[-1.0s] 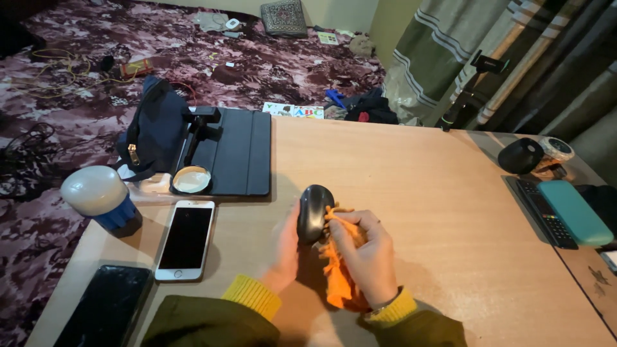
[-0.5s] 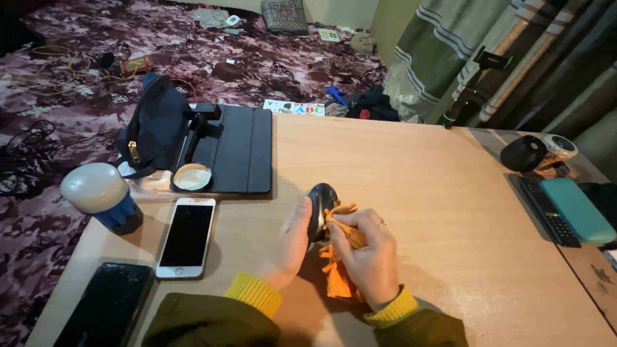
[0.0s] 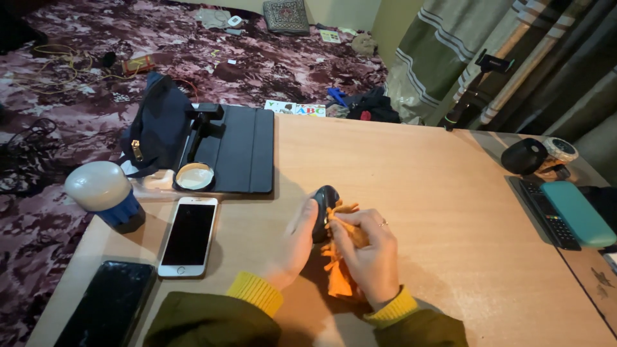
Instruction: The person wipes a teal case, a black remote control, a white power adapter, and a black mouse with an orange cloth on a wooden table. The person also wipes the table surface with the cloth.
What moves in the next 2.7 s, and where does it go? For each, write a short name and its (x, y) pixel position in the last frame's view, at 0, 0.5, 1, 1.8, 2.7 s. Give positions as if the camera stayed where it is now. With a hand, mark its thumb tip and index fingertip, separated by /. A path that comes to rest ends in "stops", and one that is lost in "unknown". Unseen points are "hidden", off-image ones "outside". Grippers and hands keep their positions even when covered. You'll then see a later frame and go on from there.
black computer mouse: (324, 212) (314, 205) (318, 209) stops
orange cloth: (341, 255) (327, 252) (345, 250) (327, 253) (337, 254)
left hand: (313, 200)/(344, 200) (296, 190)/(333, 207) (301, 198)/(336, 203) (293, 192)/(334, 218) (302, 194)/(345, 208)
right hand: (335, 225)/(338, 220) (307, 243)/(309, 234) (340, 226)/(342, 216) (309, 244)/(312, 233) (322, 237)/(326, 228)

